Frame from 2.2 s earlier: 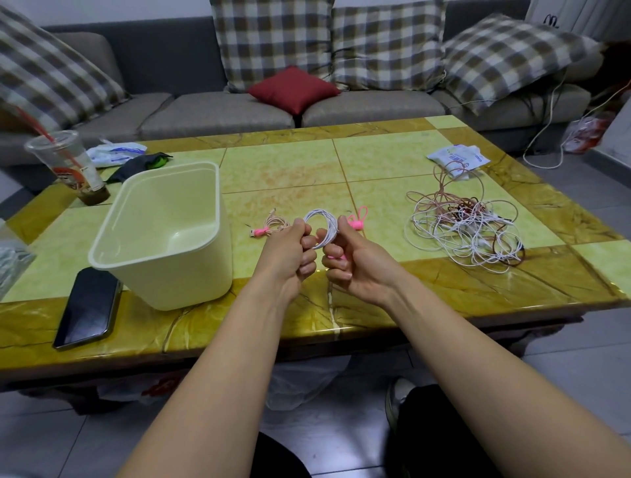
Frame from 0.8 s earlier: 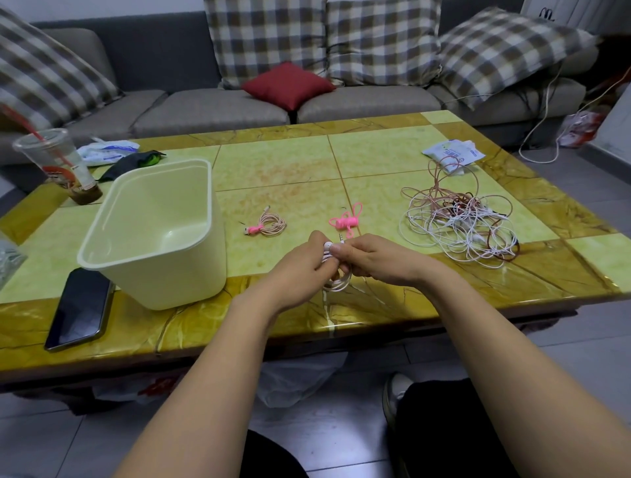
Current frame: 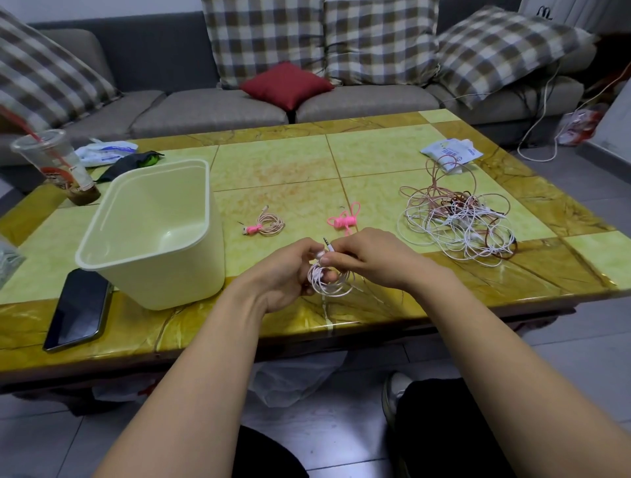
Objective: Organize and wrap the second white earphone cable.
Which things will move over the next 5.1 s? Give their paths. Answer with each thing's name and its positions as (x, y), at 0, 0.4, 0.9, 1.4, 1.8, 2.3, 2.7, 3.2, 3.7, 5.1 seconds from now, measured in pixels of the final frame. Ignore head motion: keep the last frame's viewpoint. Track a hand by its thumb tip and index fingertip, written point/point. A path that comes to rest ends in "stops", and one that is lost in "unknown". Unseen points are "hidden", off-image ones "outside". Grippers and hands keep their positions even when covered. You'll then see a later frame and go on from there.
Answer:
coiled white earphones: (330, 277) (332, 270) (339, 281) (343, 276) (339, 266) (343, 282) (341, 282) (340, 282) (343, 271) (327, 251)
small pink cable tie: hidden hidden hidden hidden hidden (334, 249) (338, 264) (342, 282) (348, 269) (322, 238)
left hand: (324, 249)/(333, 261) (322, 242)/(339, 251) (335, 259)/(341, 275) (342, 260)/(344, 280) (337, 255)/(334, 273) (336, 267)/(330, 283) (335, 260)/(331, 274) (338, 259)/(328, 277) (359, 269)/(349, 249) (321, 216)/(323, 231)
right hand: (319, 256)/(345, 269) (327, 238)/(338, 262) (328, 251)/(338, 272) (328, 249)/(345, 266) (342, 225)/(340, 249) (339, 243)/(343, 243) (342, 256)/(341, 269) (340, 283)/(349, 288) (353, 271)/(366, 276) (326, 242)/(333, 234)

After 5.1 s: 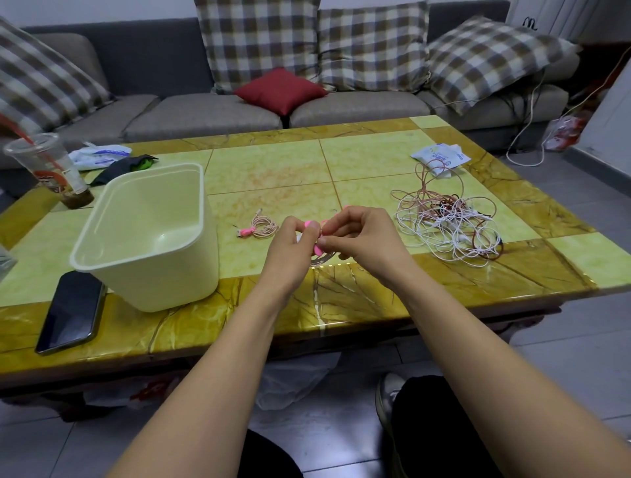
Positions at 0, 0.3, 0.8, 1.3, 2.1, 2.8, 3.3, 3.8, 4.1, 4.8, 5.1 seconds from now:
coiled white earphones: (319, 252) (317, 249) (319, 251) (322, 252) (329, 261) (328, 262) (327, 261) (312, 261) (300, 266) (297, 257) (297, 256)
small pink cable tie: (314, 239) (312, 229) (317, 234) (318, 228) (326, 237) (323, 238) (328, 235) (311, 240) (299, 243) stops
coiled pale earphones with pink tie: (258, 228) (258, 228) (258, 228) (258, 228) (258, 228) (258, 228) (258, 228) (258, 228) (258, 228) (260, 224) (269, 241)
left hand: (313, 218)/(315, 233) (313, 217)/(311, 230) (320, 221)/(313, 234) (321, 220)/(320, 236) (320, 233)/(326, 259) (322, 232)/(327, 251) (318, 241)/(320, 243) (301, 245)/(303, 242) (295, 244)/(291, 240) (259, 241)/(265, 221) (263, 242)/(264, 237)
right hand: (318, 243)/(325, 235) (315, 237)/(324, 225) (318, 248)/(319, 234) (323, 238)/(316, 230) (327, 234)/(325, 230) (320, 240)/(322, 232) (322, 239)/(324, 234) (309, 245)/(312, 239) (296, 253)/(297, 248) (301, 257)/(297, 242) (301, 249)/(298, 247)

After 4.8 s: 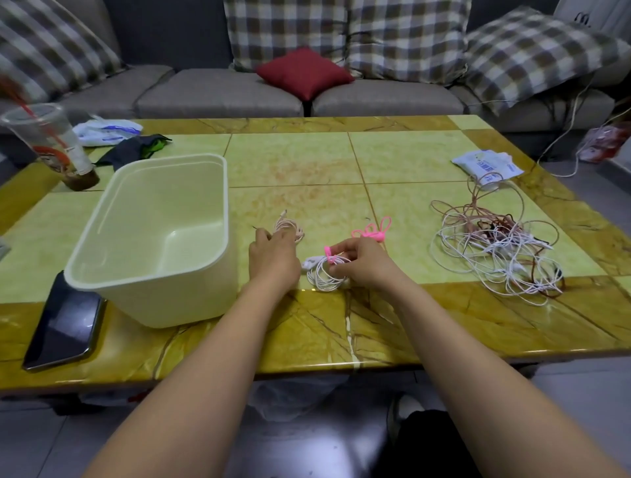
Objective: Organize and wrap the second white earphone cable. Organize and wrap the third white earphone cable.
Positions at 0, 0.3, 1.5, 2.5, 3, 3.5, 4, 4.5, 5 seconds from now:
coiled white earphones: (325, 272) (327, 272) (213, 189) hidden hidden hidden hidden hidden hidden
small pink cable tie: (331, 255) (331, 254) (226, 157) hidden hidden hidden hidden hidden hidden
coiled pale earphones with pink tie: (287, 232) (295, 252) (200, 224) hidden hidden hidden hidden hidden hidden
loose white earphones: (495, 261) (495, 261) (495, 261) (495, 261) (495, 261) (500, 249) (486, 260) (437, 244) (375, 266)
left hand: (283, 250)/(291, 227) (288, 251)/(288, 245) (201, 260)/(198, 262) (285, 259)/(295, 259) (383, 242)/(387, 225) (381, 238)/(385, 222) (431, 266)/(445, 275) (400, 241)/(417, 246) (339, 245)/(357, 256)
right hand: (330, 273)/(326, 255) (332, 266)/(328, 261) (218, 176)/(213, 196) (302, 281)/(290, 277) (406, 278)/(397, 272) (461, 253)/(451, 258) (440, 291)/(444, 286) (439, 270)/(431, 259) (408, 272)/(401, 258)

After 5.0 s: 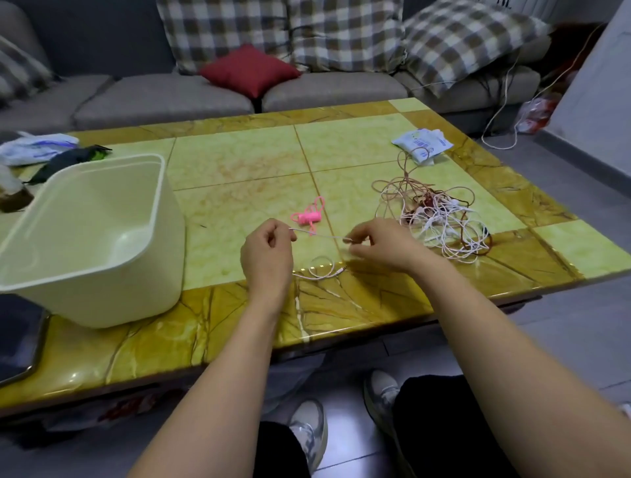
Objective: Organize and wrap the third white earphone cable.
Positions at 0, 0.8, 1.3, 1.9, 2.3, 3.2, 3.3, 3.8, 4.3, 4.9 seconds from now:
loose white earphones: (321, 246) (335, 239) (335, 244) (332, 239) (323, 245) (297, 261) (295, 260) (327, 248) (321, 220) (316, 258)
left hand: (279, 229)/(296, 238) (304, 235)/(317, 243) (294, 246)/(295, 208) (286, 220)/(302, 227) (285, 244)/(296, 224) (278, 277)/(274, 252) (284, 273)/(271, 245) (315, 238)/(321, 244) (260, 224)/(273, 224) (343, 241)/(346, 238)
right hand: (350, 248)/(344, 236) (355, 245)/(356, 247) (345, 232)/(344, 235) (376, 229)/(376, 229) (357, 232)/(350, 207) (336, 231)/(334, 242) (332, 231)/(330, 241) (339, 252)/(341, 256) (381, 224)/(372, 229) (355, 245)/(351, 243)

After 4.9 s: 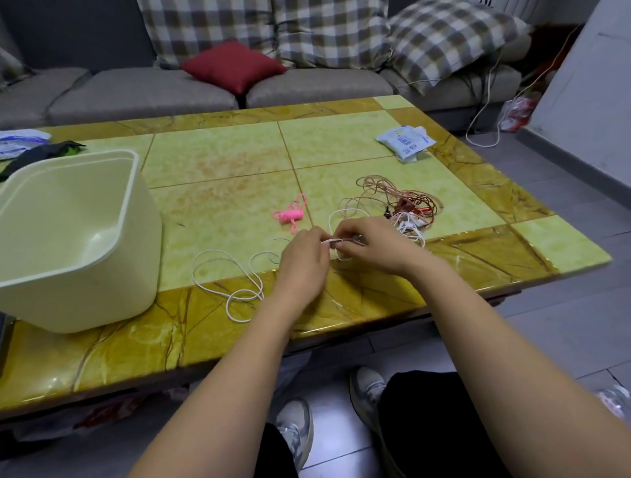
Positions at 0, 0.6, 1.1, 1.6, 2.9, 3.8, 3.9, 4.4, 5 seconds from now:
loose white earphones: (296, 256) (311, 239) (310, 231) (311, 235) (301, 239) (293, 243) (294, 245) (315, 247) (313, 249)
tangle of red, pink and white earphones: (398, 208) (389, 225) stops
left hand: (324, 239)/(327, 236) (312, 215)/(318, 215) (302, 206)/(308, 207) (310, 205)/(315, 211) (280, 212)/(296, 216) (258, 226)/(266, 231) (261, 238)/(262, 232) (317, 243)/(321, 245) (305, 241)/(309, 241)
right hand: (336, 243)/(332, 241) (421, 216)/(408, 216) (366, 229)/(362, 217) (370, 210)/(350, 187) (343, 250)/(328, 256) (330, 236)/(331, 241) (327, 239)/(329, 245) (334, 248)/(328, 246) (333, 258)/(332, 255)

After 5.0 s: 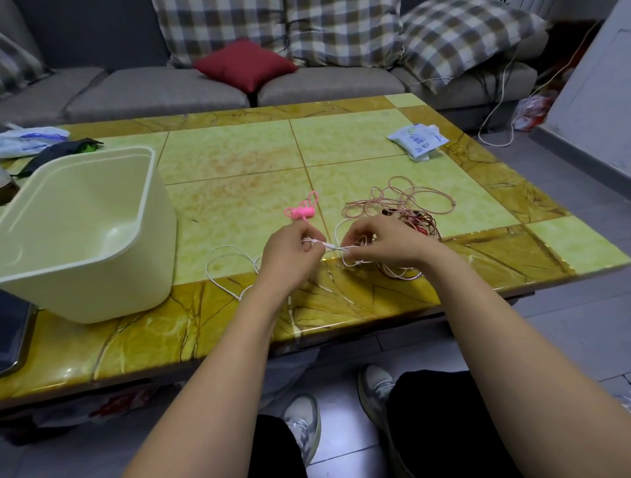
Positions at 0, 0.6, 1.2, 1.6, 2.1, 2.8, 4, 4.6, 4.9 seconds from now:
loose white earphones: (325, 245) (319, 231) (320, 218) (321, 231) (307, 231) (308, 232) (308, 241) stops
tangle of red, pink and white earphones: (403, 223) (395, 227) (406, 207) (401, 230) (398, 230) (396, 246) (392, 252) stops
left hand: (318, 238)/(321, 238) (299, 199)/(307, 229) (301, 198)/(308, 220) (305, 199)/(318, 232) (272, 198)/(279, 225) (267, 215)/(300, 227) (274, 234)/(283, 225) (270, 228)/(273, 223) (272, 225)/(280, 223)
right hand: (345, 256)/(344, 252) (366, 235)/(371, 228) (425, 207)/(419, 187) (403, 204)/(401, 195) (359, 231)/(371, 237) (368, 235)/(342, 227) (350, 243)/(345, 237) (347, 249)/(348, 245) (361, 236)/(356, 227)

